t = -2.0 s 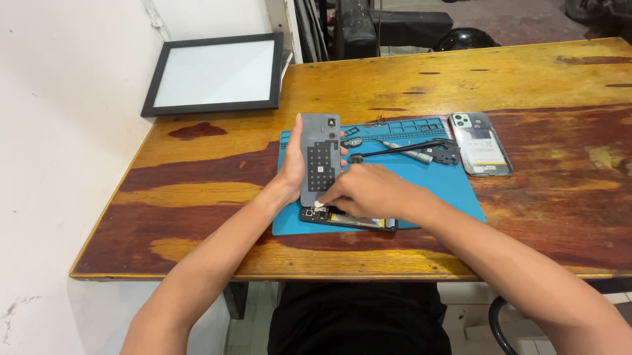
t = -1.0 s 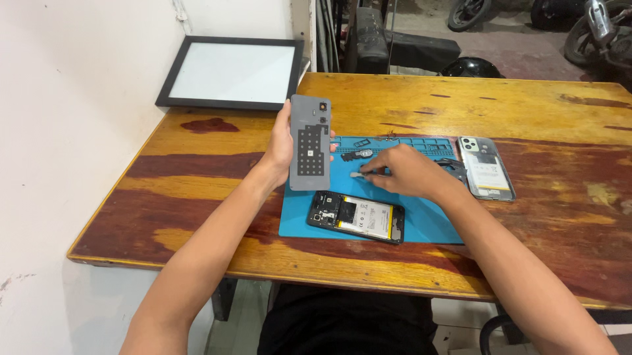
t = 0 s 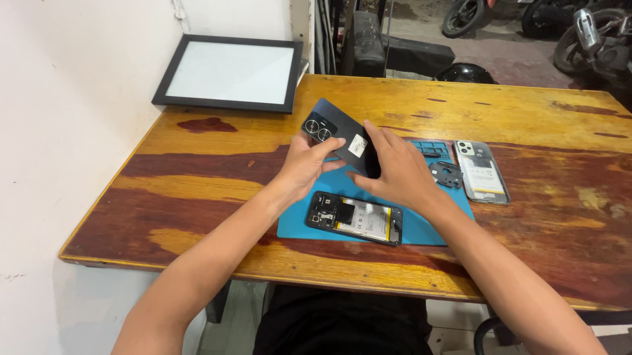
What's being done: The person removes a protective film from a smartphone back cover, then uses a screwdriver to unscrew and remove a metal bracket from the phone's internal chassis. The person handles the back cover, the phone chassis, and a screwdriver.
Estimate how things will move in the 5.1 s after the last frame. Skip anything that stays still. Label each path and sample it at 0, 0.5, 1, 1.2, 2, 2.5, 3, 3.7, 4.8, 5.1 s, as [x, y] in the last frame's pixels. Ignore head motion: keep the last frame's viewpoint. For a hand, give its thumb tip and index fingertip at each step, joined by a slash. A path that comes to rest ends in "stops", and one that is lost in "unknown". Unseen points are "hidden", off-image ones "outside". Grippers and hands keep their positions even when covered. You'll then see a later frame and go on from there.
black phone back cover: [343, 137] [353, 165] [354, 203] [353, 207] [350, 207] [354, 211] [358, 211] [361, 212] [358, 185] [359, 185]
black phone chassis: [354, 218] [354, 218] [354, 218] hidden hidden hidden hidden hidden [361, 192] [360, 192]
left hand: [340, 139]/[338, 130] [343, 167]/[343, 142] [329, 226]/[337, 184] [328, 231]/[340, 185] [324, 235]/[334, 186] [362, 235]/[363, 179] [358, 241]/[357, 191] [363, 246]/[356, 193] [340, 215]/[362, 180] [334, 217]/[361, 170]
right hand: [353, 179]/[368, 124] [364, 206]/[368, 152] [370, 240]/[363, 186] [374, 244]/[365, 193] [375, 246]/[367, 193] [375, 247]/[369, 191] [376, 243]/[386, 203] [381, 240]/[381, 197] [373, 195]/[380, 171] [375, 195]/[380, 170]

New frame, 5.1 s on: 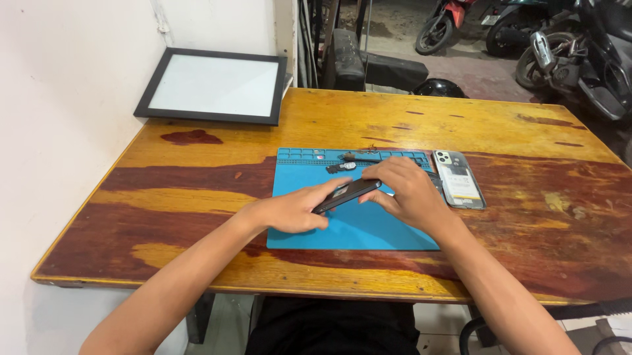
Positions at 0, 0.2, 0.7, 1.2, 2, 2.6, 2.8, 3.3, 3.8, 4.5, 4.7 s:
black phone back cover: [346, 192] [350, 195] [339, 186] [337, 179] [344, 187] [349, 177] [349, 177] [355, 167] [356, 164] [354, 168] [341, 181]
left hand: [322, 224]/[346, 178] [329, 227]/[354, 177] [316, 204]/[349, 161] [315, 197]/[338, 149] [324, 203]/[352, 157] [336, 195]/[365, 181] [337, 191]/[368, 177] [315, 164]/[321, 176] [319, 163]/[311, 124] [333, 198]/[325, 142] [335, 210]/[338, 151]
right hand: [361, 202]/[366, 177] [370, 209]/[364, 177] [362, 183]/[359, 177] [364, 178]/[358, 169] [365, 166]/[362, 175] [375, 161]/[372, 175] [375, 159]/[370, 173] [392, 149]/[384, 160] [391, 147]/[382, 151] [389, 150]/[377, 160] [368, 161]/[361, 170]

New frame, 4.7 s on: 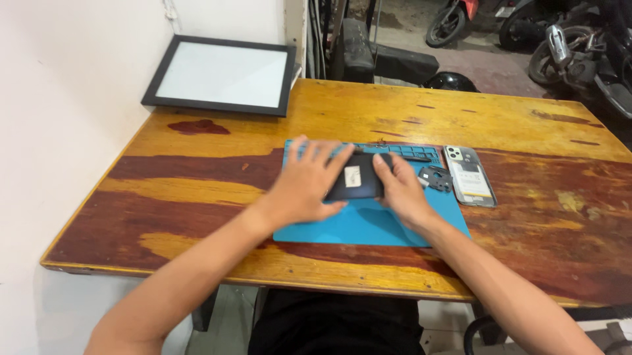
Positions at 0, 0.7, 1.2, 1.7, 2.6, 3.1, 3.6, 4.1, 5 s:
black phone back cover: [351, 177] [260, 151] [267, 153] [271, 150] [269, 156] stops
clear phone back cover: [471, 177] [471, 177] [471, 177] [471, 177] [471, 177] [467, 174] [494, 178] [486, 169] [486, 169]
left hand: [342, 205]/[348, 145] [280, 163]/[243, 140] [281, 163]/[240, 151] [281, 159]/[241, 151] [285, 152]/[246, 139] [284, 151]/[252, 141] [286, 153]/[257, 143] [286, 156]/[258, 144] [284, 158]/[255, 145]
right hand: [378, 156]/[369, 165] [377, 162]/[375, 167] [364, 173]/[368, 168] [356, 186]/[364, 172] [440, 134]/[461, 133] [440, 169]/[466, 174] [502, 155]/[503, 163] [447, 163]/[473, 165] [434, 163]/[467, 163]

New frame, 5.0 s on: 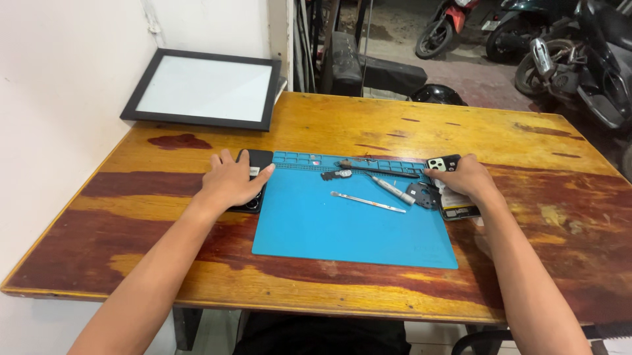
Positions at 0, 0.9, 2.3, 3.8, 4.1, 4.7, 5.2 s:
silver-edged phone chassis: [454, 192] [352, 219] [355, 225] stops
pale gold camera lens cover: [436, 165] [325, 218] [255, 158] hidden [449, 161] [458, 164] [452, 164]
left hand: [272, 170]/[243, 156] [309, 200]/[308, 168] [255, 166]/[246, 156] [306, 199]/[307, 183] [307, 202]/[308, 186] [306, 204]/[305, 190] [306, 206]/[304, 192]
right hand: [426, 174]/[460, 174] [338, 239]/[327, 187] [399, 164]/[405, 158] [441, 151]/[439, 140] [463, 166]/[458, 155] [452, 172]/[461, 156] [446, 172]/[441, 159]

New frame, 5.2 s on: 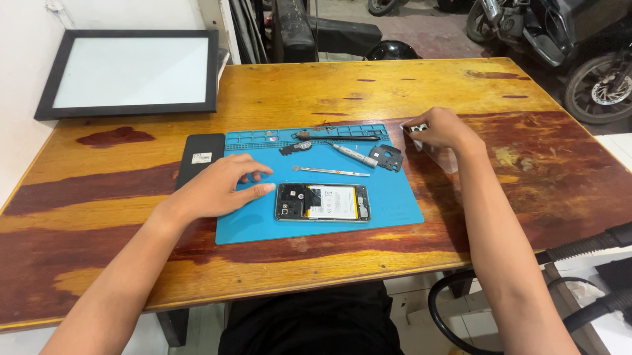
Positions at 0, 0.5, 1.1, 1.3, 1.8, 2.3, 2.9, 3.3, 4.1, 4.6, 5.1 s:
silver-edged phone chassis: [323, 202] [323, 202] [323, 202] [323, 202] [323, 202] [315, 203] [307, 207] [297, 204] stops
silver screwdriver: [354, 154] [354, 154] [354, 154] [354, 154] [355, 155] [339, 164] [332, 149] [327, 144] [354, 145] [354, 151] [355, 152]
pale gold camera lens cover: [417, 128] [411, 124] [374, 129] [381, 134] [374, 141] hidden hidden hidden hidden hidden hidden
left hand: [272, 190]/[269, 175] [271, 191]/[270, 177] [272, 192]/[272, 177] [273, 193]/[272, 178] [276, 201]/[275, 176] [282, 231]/[279, 187] [272, 236]/[269, 191] [259, 233]/[257, 190] stops
right hand: [412, 137]/[406, 124] [414, 137]/[412, 122] [383, 133]/[372, 126] [381, 143]/[369, 131] [357, 162]/[363, 150] [353, 141]/[352, 137] [348, 156]/[344, 139] [346, 149]/[348, 140] [350, 135]/[352, 134] [343, 150]/[352, 153] [343, 151]/[351, 155]

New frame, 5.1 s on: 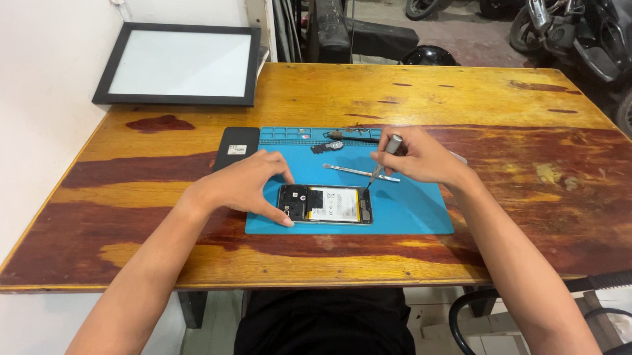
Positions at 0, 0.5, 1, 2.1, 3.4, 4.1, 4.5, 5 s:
left hand: [287, 230]/[286, 187] [285, 228]/[286, 188] [286, 228]/[286, 187] [290, 215]/[291, 182] [290, 211]/[293, 179] [290, 210]/[291, 178] [286, 227]/[291, 178] [301, 227]/[302, 179]
right hand: [373, 156]/[381, 160] [374, 156]/[382, 161] [372, 157]/[380, 160] [378, 163]/[378, 151] [364, 162]/[366, 145] [362, 160]/[364, 152] [371, 161]/[362, 144] [365, 168]/[367, 151]

